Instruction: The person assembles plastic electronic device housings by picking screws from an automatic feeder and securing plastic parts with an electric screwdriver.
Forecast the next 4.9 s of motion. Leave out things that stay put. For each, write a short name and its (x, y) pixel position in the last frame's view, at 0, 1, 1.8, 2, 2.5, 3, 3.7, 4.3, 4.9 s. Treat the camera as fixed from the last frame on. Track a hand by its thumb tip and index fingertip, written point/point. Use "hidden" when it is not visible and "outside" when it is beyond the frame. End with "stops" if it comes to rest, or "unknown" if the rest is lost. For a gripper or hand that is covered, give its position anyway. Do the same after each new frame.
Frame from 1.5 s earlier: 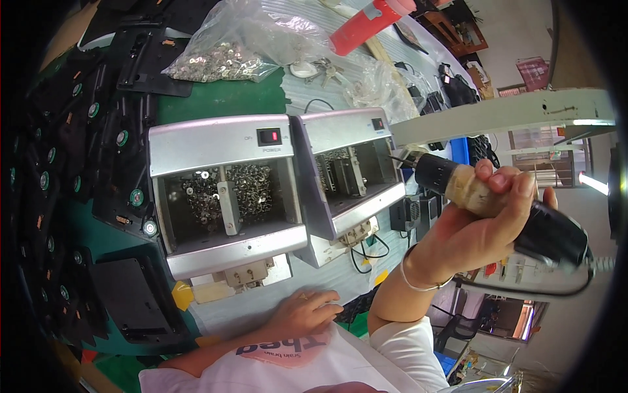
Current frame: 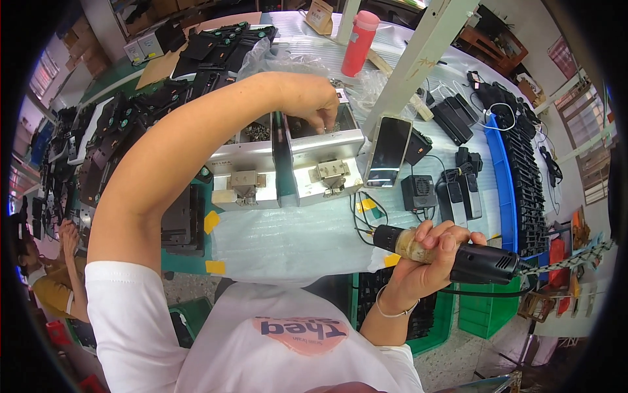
black electric screwdriver with taped grip: (444, 254) (430, 273) (417, 273) (412, 278) (380, 276) (335, 278) (349, 279) (335, 278) (346, 274)
left hand: (316, 134)/(327, 130) (320, 123)/(323, 117) (315, 125)/(316, 119) (330, 94)/(331, 85) (278, 262)/(283, 262) (274, 271)/(281, 266) (283, 280)/(282, 276) (284, 283)/(285, 278) (271, 280)/(273, 268)
right hand: (449, 236)/(478, 229) (437, 256)/(470, 246) (407, 255)/(444, 248) (402, 258)/(441, 252) (392, 270)/(423, 242) (333, 267)/(363, 243) (346, 267)/(370, 246) (332, 270)/(358, 246) (354, 268)/(382, 246)

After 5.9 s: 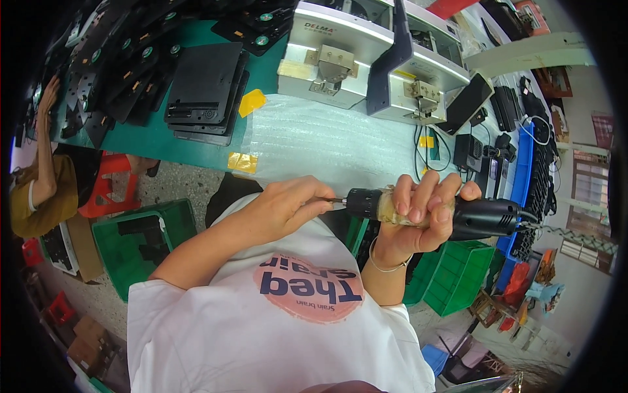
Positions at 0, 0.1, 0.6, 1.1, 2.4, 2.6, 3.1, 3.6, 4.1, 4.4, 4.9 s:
black electric screwdriver with taped grip: (434, 212) (434, 212) (439, 204) (436, 199) (443, 225) (457, 223) (447, 212) (447, 208) (481, 212) (497, 181) (458, 190)
left hand: (327, 212)/(328, 198) (321, 207)/(322, 194) (286, 188)/(289, 183) (298, 190)/(295, 185) (314, 200)/(317, 190) (314, 196)/(318, 186) (353, 194)/(364, 181) (358, 198)/(363, 183) (328, 179)/(333, 163) (341, 184)/(352, 169) (399, 72)/(434, 11)
right hand: (444, 206)/(469, 190) (433, 209)/(464, 192) (403, 200)/(433, 179) (415, 204)/(422, 189) (410, 213)/(446, 205) (448, 217)/(471, 207) (457, 202)/(477, 195) (464, 199)/(477, 193) (489, 197)/(509, 202) (497, 149)/(520, 171) (442, 166)/(464, 171)

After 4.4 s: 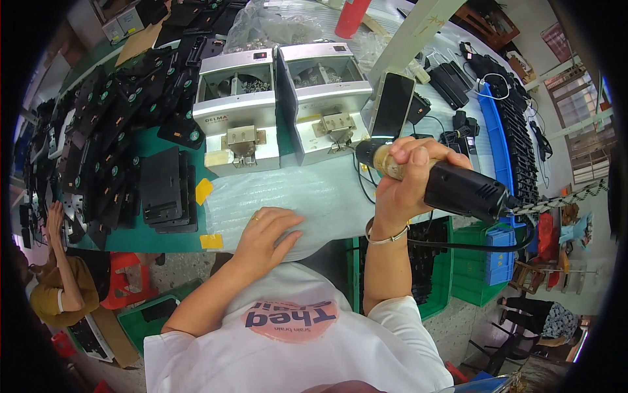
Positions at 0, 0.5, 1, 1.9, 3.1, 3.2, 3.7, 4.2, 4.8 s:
black electric screwdriver with taped grip: (432, 180) (399, 205) (396, 218) (399, 211) (400, 209) (399, 211) (396, 217) (399, 214) (426, 191)
silver automatic screw feeder: (327, 101) (326, 100) (335, 108) (355, 116) (333, 101) stops
left hand: (297, 236)/(299, 221) (307, 118)/(316, 41) (309, 125)/(346, 52) (324, 141)/(363, 73) (313, 171)/(319, 152) (315, 172)/(322, 153) (334, 64)/(341, 52) (334, 60)/(341, 52) (344, 60)/(350, 52)
right hand: (415, 149)/(457, 156) (371, 190)/(401, 183) (370, 204)/(401, 200) (385, 197)/(413, 192) (381, 197)/(408, 191) (379, 197)/(410, 192) (374, 204)/(402, 197) (376, 199)/(405, 194) (410, 170)/(445, 166)

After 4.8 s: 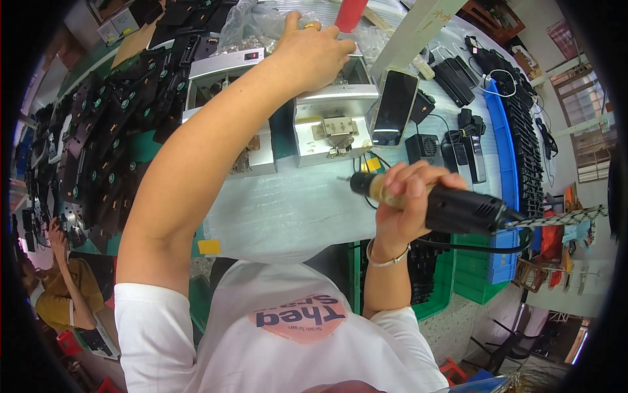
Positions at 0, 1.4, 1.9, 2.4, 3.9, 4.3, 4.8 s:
black electric screwdriver with taped grip: (428, 201) (421, 139) (421, 155) (392, 217) (327, 213) (342, 220) (410, 252)
black plastic housing plate with hinge: hidden hidden hidden hidden (94, 87) (94, 79) (149, 163)
left hand: (343, 56)/(349, 47) (188, 230)/(175, 204) (199, 242)/(185, 220) (183, 240)/(157, 220) (97, 119)/(101, 64) (98, 99)/(99, 52) (179, 203)/(161, 123)
right hand: (412, 179)/(449, 175) (390, 113)/(428, 100) (401, 133)/(435, 114) (397, 200)/(420, 185) (344, 205)/(346, 172) (336, 197)/(363, 181) (417, 242)/(441, 219)

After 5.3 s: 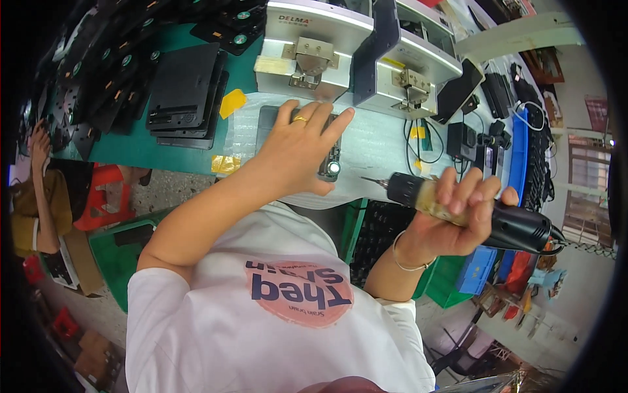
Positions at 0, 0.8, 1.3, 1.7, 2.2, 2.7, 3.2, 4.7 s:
black electric screwdriver with taped grip: (469, 210) (395, 177) (378, 172) (363, 141) (377, 150) (378, 159) (405, 176) (392, 172)
left hand: (324, 182)/(346, 119) (285, 183)/(290, 175) (287, 186)/(292, 174) (291, 183)/(297, 169) (291, 181)/(296, 169) (290, 182)/(295, 170) (293, 185)/(295, 148) (291, 177)/(294, 169)
right hand: (485, 208)/(514, 191) (379, 162)/(428, 146) (350, 160)/(408, 130) (350, 176)/(409, 76) (347, 175)/(404, 100) (401, 196)/(394, 116) (431, 206)/(456, 131) (386, 161)/(424, 118)

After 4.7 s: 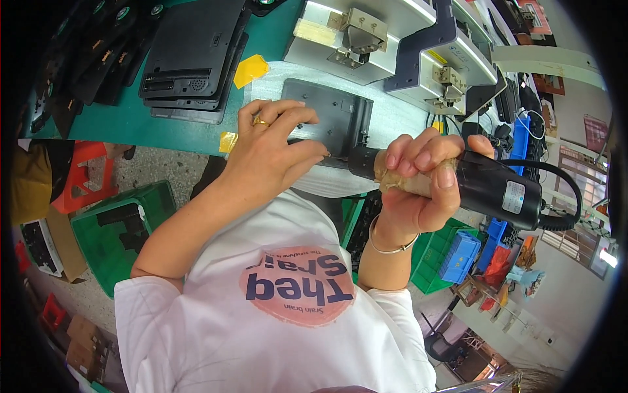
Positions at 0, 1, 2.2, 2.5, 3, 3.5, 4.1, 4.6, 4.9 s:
black electric screwdriver with taped grip: (446, 180) (451, 198) (444, 182) (442, 177) (424, 185) (478, 208) (521, 195) (516, 135) (498, 109)
left hand: (311, 163)/(316, 155) (317, 169)/(321, 161) (309, 166)/(315, 160) (311, 165)/(314, 159) (312, 164)/(315, 158) (316, 164)/(323, 137) (312, 170)/(316, 132) stops
right hand: (448, 171)/(480, 131) (464, 203)/(499, 159) (424, 174)/(465, 136) (405, 164)/(454, 121) (353, 165)/(415, 137) (486, 198)/(519, 181) (533, 182)/(560, 184) (511, 106)/(541, 107) (477, 61)/(519, 73)

